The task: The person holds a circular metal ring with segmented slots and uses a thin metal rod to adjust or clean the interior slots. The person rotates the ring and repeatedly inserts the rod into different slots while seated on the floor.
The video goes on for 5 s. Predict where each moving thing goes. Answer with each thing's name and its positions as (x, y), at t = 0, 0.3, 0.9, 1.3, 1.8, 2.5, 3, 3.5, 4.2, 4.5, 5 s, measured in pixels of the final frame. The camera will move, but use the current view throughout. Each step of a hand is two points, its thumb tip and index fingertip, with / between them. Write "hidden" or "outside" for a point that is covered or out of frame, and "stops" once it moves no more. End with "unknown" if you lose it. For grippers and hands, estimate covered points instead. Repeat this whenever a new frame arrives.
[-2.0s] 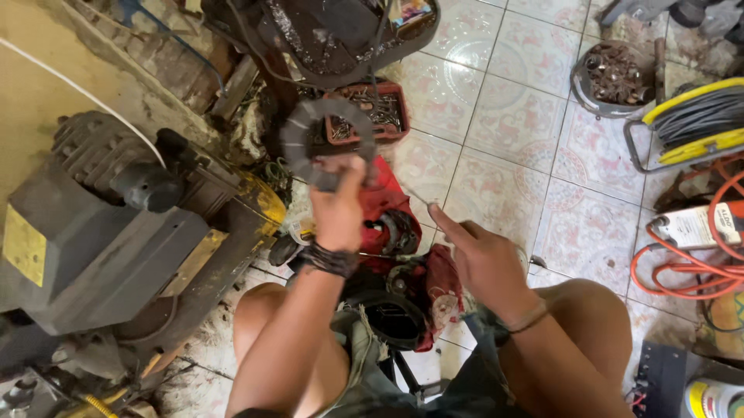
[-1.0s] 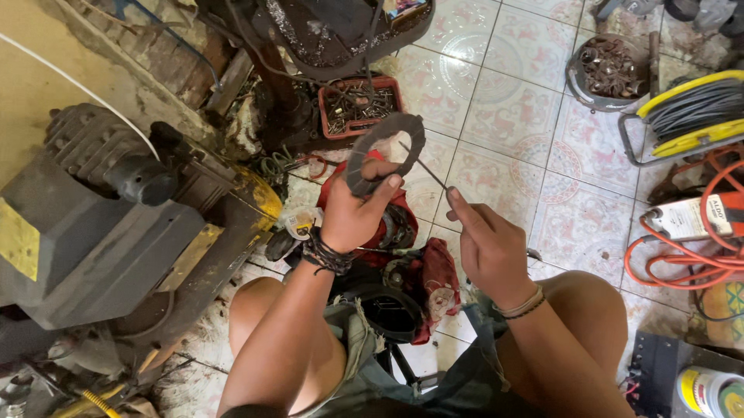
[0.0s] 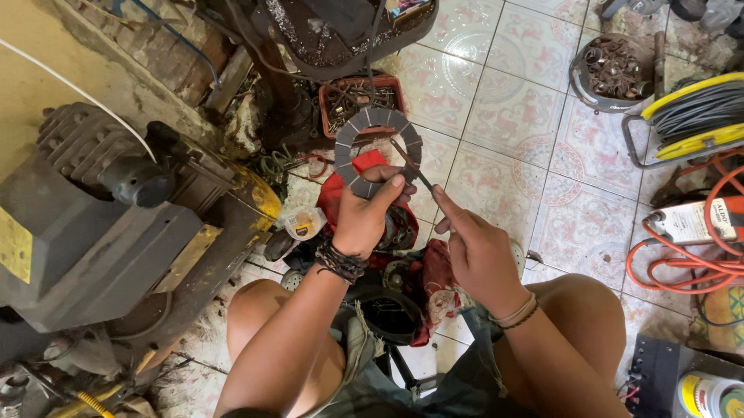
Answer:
dark slotted clutch ring: (378, 152) (380, 153) (370, 151) (386, 160) (330, 135) (348, 143) (344, 144) (361, 152) (378, 151) stops
left hand: (396, 177)/(400, 174) (397, 180)/(400, 175) (391, 174)/(394, 173) (406, 184)/(407, 185) (359, 155)/(363, 154) (372, 168)/(375, 168) (371, 164)/(375, 167) (381, 174)/(384, 177) (395, 176)/(396, 174) (394, 177)/(400, 175) (401, 183)/(405, 180)

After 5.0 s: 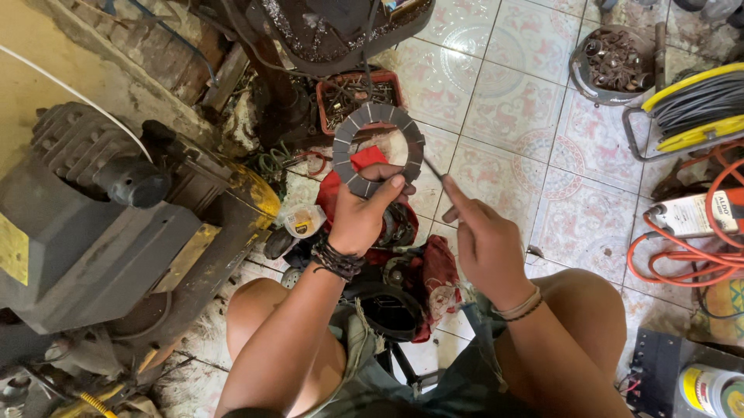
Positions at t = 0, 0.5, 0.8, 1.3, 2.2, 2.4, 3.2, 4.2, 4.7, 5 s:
dark slotted clutch ring: (379, 149) (376, 146) (379, 150) (372, 146) (422, 173) (430, 174) (401, 144) (365, 137) (328, 125) (353, 133)
thin metal hacksaw blade: (448, 183) (431, 194) (438, 189) (435, 192) (480, 183) (488, 177) (450, 164) (443, 179) (437, 191) (455, 179)
left hand: (399, 179)/(404, 176) (395, 176)/(399, 174) (399, 178)/(404, 174) (393, 174)/(396, 171) (435, 203)/(436, 195) (433, 202)/(431, 193) (410, 171)/(410, 168) (373, 161)/(377, 161) (347, 148)/(348, 146) (368, 161)/(370, 158)
right hand: (467, 221)/(446, 180) (462, 227)/(431, 195) (466, 221)/(435, 189) (463, 225)/(433, 192) (457, 196)/(499, 150) (463, 196)/(510, 150) (463, 200)/(447, 158) (466, 212)/(440, 179) (468, 219)/(434, 189) (479, 213)/(455, 175)

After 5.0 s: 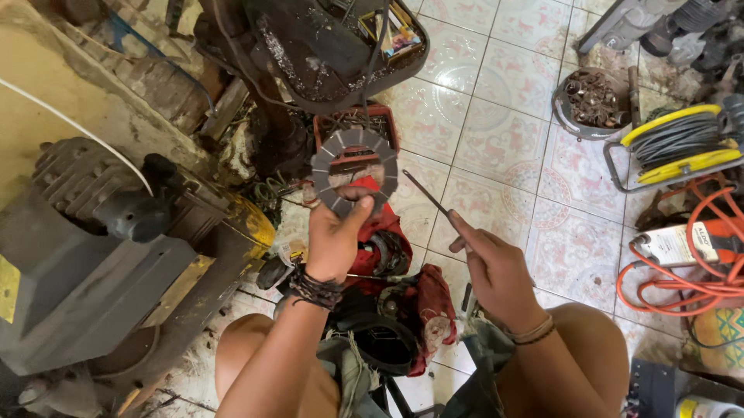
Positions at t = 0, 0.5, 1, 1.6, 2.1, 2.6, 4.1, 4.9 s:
dark slotted clutch ring: (355, 172) (385, 186) (385, 187) (389, 190) (387, 191) (383, 189) (363, 181) (375, 186)
thin metal hacksaw blade: (452, 217) (442, 220) (440, 217) stops
left hand: (369, 199)/(371, 196) (388, 212)/(391, 210) (394, 213)/(396, 210) (399, 216)/(400, 214) (395, 214)/(397, 214) (394, 213)/(395, 213) (373, 205)/(377, 205) (386, 211)/(386, 207)
right hand: (476, 249)/(453, 214) (467, 248)/(441, 217) (459, 247)/(440, 211) (457, 248)/(434, 212) stops

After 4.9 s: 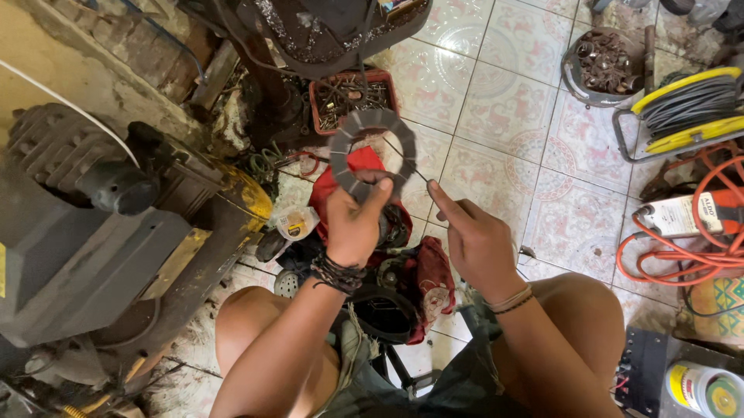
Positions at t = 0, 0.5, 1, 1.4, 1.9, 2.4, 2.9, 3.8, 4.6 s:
dark slotted clutch ring: (373, 156) (343, 138) (378, 153) (384, 155) (395, 163) (396, 165) (397, 165) (378, 154) (351, 141)
thin metal hacksaw blade: (435, 188) (453, 189) (449, 192) (448, 187) (443, 187) (443, 187) (441, 186) (437, 189) (434, 191)
left hand: (385, 181)/(385, 178) (359, 168)/(363, 165) (384, 180)/(389, 178) (388, 183)/(392, 182) (401, 190)/(405, 189) (403, 191)/(406, 188) (404, 189)/(407, 187) (385, 178)/(388, 176) (364, 166)/(368, 163)
right hand: (460, 219)/(432, 187) (475, 220)/(452, 185) (471, 219)/(446, 191) (468, 218)/(446, 183) (459, 218)/(440, 183) (459, 222)/(440, 184) (457, 220)/(439, 182) (456, 223)/(435, 186) (460, 225)/(433, 191)

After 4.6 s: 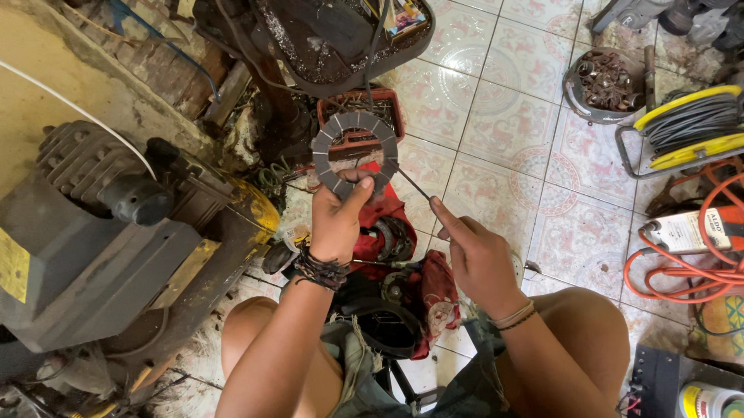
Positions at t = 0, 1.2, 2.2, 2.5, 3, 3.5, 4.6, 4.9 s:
thin metal hacksaw blade: (436, 204) (439, 204) (443, 207) (446, 206) (456, 213) (449, 203) (441, 208) (441, 207)
right hand: (462, 237)/(434, 204) (467, 235)/(438, 203) (470, 236)/(441, 204) (472, 234)/(443, 203) (471, 234)/(450, 206) (471, 230)/(446, 201) (470, 234)/(441, 208) (473, 232)/(442, 206)

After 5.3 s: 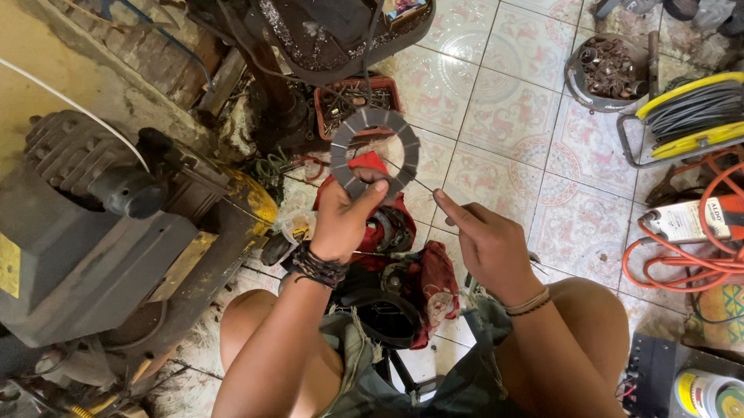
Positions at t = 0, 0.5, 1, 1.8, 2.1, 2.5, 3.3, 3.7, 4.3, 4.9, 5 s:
dark slotted clutch ring: (374, 154) (354, 143) (347, 142) (350, 145) (353, 147) (349, 148) (348, 145) (348, 146) (360, 152) (362, 156) (351, 150)
left hand: (383, 182)/(385, 177) (365, 169)/(370, 167) (358, 169)/(362, 166) (362, 171)/(367, 169) (365, 174)/(368, 171) (366, 173)/(367, 171) (361, 170)/(364, 169) (363, 170)/(366, 167) (366, 176)/(372, 175) (374, 179)/(377, 177) (365, 170)/(370, 169)

